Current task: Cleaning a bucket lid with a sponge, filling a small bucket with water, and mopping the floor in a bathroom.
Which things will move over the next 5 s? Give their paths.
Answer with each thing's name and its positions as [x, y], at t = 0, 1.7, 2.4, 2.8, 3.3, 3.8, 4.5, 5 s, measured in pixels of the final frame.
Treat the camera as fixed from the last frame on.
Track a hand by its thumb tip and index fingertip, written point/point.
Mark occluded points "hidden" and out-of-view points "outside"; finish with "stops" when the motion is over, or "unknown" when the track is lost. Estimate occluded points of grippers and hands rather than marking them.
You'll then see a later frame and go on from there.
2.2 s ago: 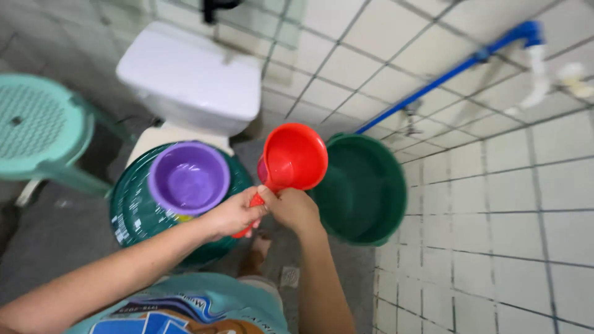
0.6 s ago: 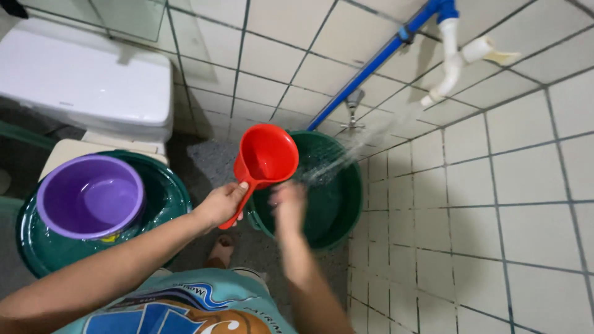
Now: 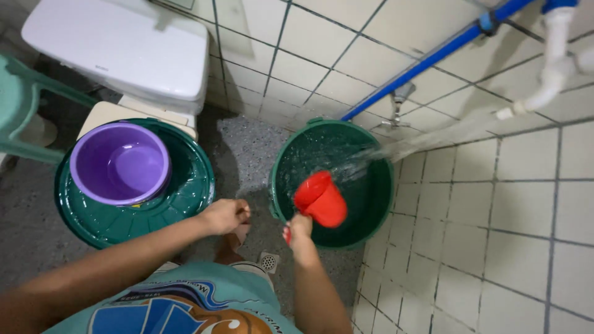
red plastic water dipper: [319, 199] [36, 75] [110, 123] [97, 147] [129, 181] [142, 169] [107, 170] [143, 179]
small purple bucket: [121, 163] [121, 163] [121, 163] [121, 163] [121, 163] [121, 163] [84, 175] [100, 172]
left hand: [249, 214]/[247, 214] [137, 99]/[143, 87] [122, 118]/[116, 114] [131, 139]/[134, 138] [154, 187]/[163, 190] [142, 224]/[148, 201] [102, 184]/[108, 178] [72, 166]/[81, 155]
right hand: [296, 215]/[294, 216] [12, 154]/[28, 140] [108, 186]/[112, 186] [110, 217]/[117, 204] [134, 241]/[136, 230] [144, 233]/[144, 230] [121, 244]/[125, 222] [146, 241]/[159, 223]

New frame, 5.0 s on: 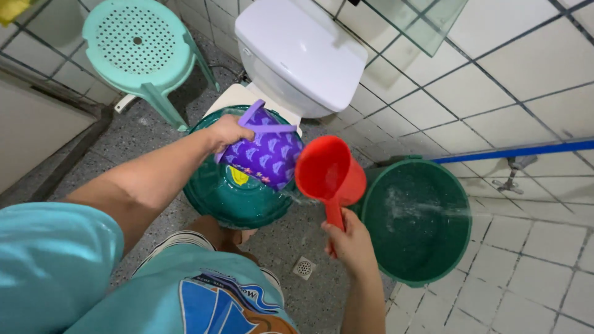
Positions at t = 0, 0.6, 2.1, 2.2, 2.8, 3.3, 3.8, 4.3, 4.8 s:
red plastic water dipper: [329, 174] [350, 164] [193, 126] [196, 132] [261, 156] [298, 172] [279, 176] [399, 200] [404, 243]
small purple bucket: [262, 148] [269, 137] [103, 44] [96, 38] [86, 19] [109, 20] stops
yellow cleaning cloth: [239, 175] [239, 175] [239, 175] [239, 175] [239, 175] [239, 175] [253, 168] [272, 158] [260, 160]
left hand: [253, 140]/[253, 132] [241, 127]/[246, 128] [96, 75]/[114, 73] [95, 68]/[107, 72] [85, 70]/[102, 38] [228, 187]/[237, 186] [247, 170]/[247, 167] [267, 152]/[273, 152] [271, 149]/[258, 155]
right hand: [324, 224]/[325, 211] [340, 227]/[340, 211] [193, 165]/[195, 163] [196, 170]/[197, 168] [255, 195]/[254, 194] [281, 221]/[283, 214] [262, 239]/[267, 220] [356, 230]/[365, 225] [381, 260]/[380, 263]

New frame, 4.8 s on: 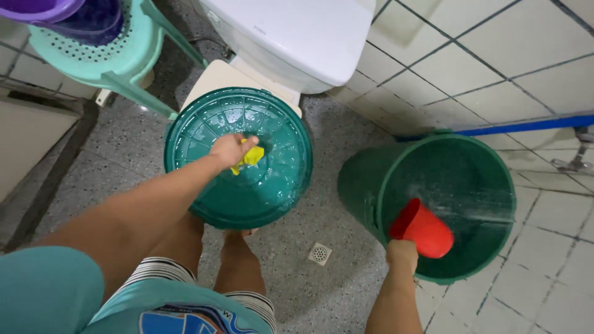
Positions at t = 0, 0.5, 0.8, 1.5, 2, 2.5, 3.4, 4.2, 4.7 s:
red plastic water dipper: [422, 229] [401, 204] [429, 219] [242, 156] [229, 143] [233, 156] [233, 148] [364, 202] [366, 214]
round green bucket lid: [239, 158] [239, 158] [239, 158] [239, 158] [239, 158] [228, 151] [221, 176] [222, 148] [231, 144]
yellow cleaning cloth: [250, 157] [245, 150] [240, 150] [234, 128] [197, 134] [179, 141] [194, 167] [216, 133] [205, 106]
left hand: [260, 143]/[248, 152] [237, 158]/[239, 151] [244, 148]/[236, 145] [230, 130]/[227, 127] [180, 131]/[173, 114] [160, 123]/[142, 122] [180, 141]/[185, 140] [190, 128]/[195, 122] [208, 134]/[219, 132]
right hand: [398, 250]/[397, 252] [401, 227]/[393, 225] [404, 248]/[399, 251] [252, 205]/[258, 212] [236, 181]/[231, 197] [229, 173]/[223, 183] [253, 166]/[270, 176] [379, 231]/[368, 263] [385, 245]/[377, 274]

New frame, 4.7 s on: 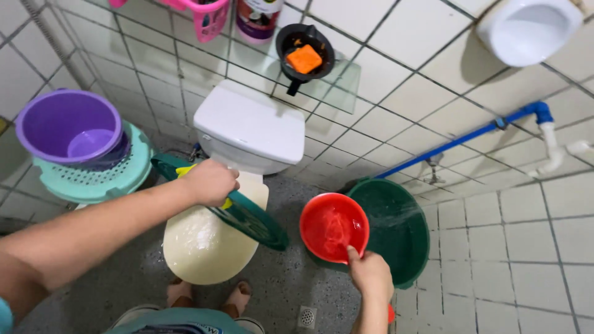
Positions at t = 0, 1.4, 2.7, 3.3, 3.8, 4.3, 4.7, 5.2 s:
red plastic water dipper: [334, 228] [248, 237] [216, 176] [181, 129] [263, 175] [193, 107] [233, 111] [206, 131]
round green bucket lid: [227, 204] [200, 227] [211, 228] [195, 208] [193, 193] [221, 183] [194, 206] [236, 219]
yellow cleaning cloth: [200, 181] hidden hidden [178, 211] [162, 212] [231, 194] [180, 183] [188, 211]
left hand: [220, 194]/[226, 192] [181, 228]/[184, 224] [181, 218]/[183, 222] [185, 193]/[172, 201] [168, 195]/[159, 199] [220, 184]/[214, 170] [203, 165]/[182, 170] [192, 189]/[191, 194]
right hand: [350, 245]/[350, 269] [268, 243]/[286, 242] [233, 193]/[248, 205] [195, 148]/[197, 163] [267, 190]/[268, 205] [216, 125]/[221, 135] [238, 144]/[240, 155] [214, 158]/[215, 161]

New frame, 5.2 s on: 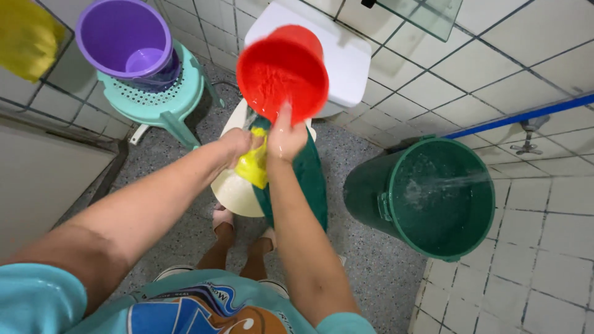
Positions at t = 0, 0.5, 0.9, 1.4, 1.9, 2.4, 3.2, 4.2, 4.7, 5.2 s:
red plastic water dipper: [283, 76] [360, 119] [301, 160] [304, 120] [279, 117] [356, 174] [310, 184] [274, 171] [338, 187] [309, 192]
round green bucket lid: [297, 176] [271, 168] [260, 172] [255, 168] [255, 158] [235, 148] [263, 173] [256, 178] [261, 174] [259, 170]
yellow cleaning cloth: [253, 161] [238, 161] [225, 166] [224, 161] [222, 145] [211, 140] hidden hidden hidden hidden
left hand: [260, 139]/[258, 144] [256, 144]/[244, 145] [236, 146]/[226, 153] [235, 140]/[227, 148] [231, 121]/[228, 131] [227, 123]/[214, 122] [244, 187]/[240, 185] [223, 184]/[228, 184] [221, 178]/[225, 179] [217, 174]/[224, 176]
right hand: [288, 107]/[287, 111] [342, 146]/[339, 154] [294, 189]/[304, 196] [294, 153]/[298, 161] [283, 157]/[297, 163] [352, 204]/[354, 213] [317, 218]/[330, 217] [281, 202]/[293, 200] [331, 218]/[344, 218] [313, 223]/[325, 221]

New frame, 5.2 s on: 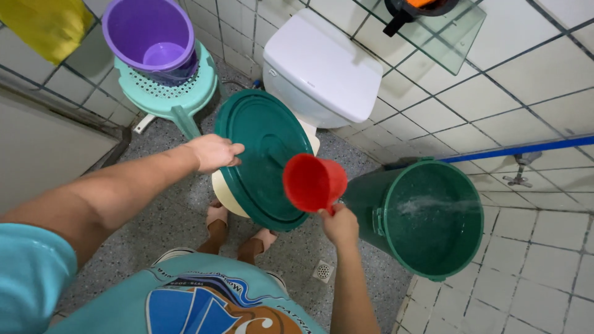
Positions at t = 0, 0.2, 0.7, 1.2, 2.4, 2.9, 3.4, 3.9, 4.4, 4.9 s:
red plastic water dipper: [314, 183] [330, 169] [321, 98] [356, 89] [376, 88] [352, 82] [339, 78] [337, 79] [335, 84] [354, 95]
round green bucket lid: [265, 160] [269, 157] [294, 147] [285, 141] [282, 149] [289, 152] [287, 147] [289, 148] [289, 151] [295, 155]
yellow cleaning cloth: hidden hidden hidden [275, 141] hidden hidden [281, 150] [283, 151] [281, 154] [289, 159]
left hand: [224, 162]/[231, 163] [230, 161]/[235, 161] [273, 150]/[274, 141] [303, 127]/[295, 118] [317, 155]/[317, 141] [315, 153]/[311, 139] [311, 146]/[305, 135] [315, 149]/[310, 134] [312, 151]/[308, 135] [320, 157]/[317, 144]
right hand: [317, 213]/[328, 212] [324, 201]/[335, 199] [317, 156]/[328, 156] [339, 146]/[351, 148] [350, 135]/[357, 138] [329, 137]/[341, 139] [323, 133]/[336, 133] [325, 136]/[336, 137] [324, 143]/[334, 140] [335, 151]/[347, 148]

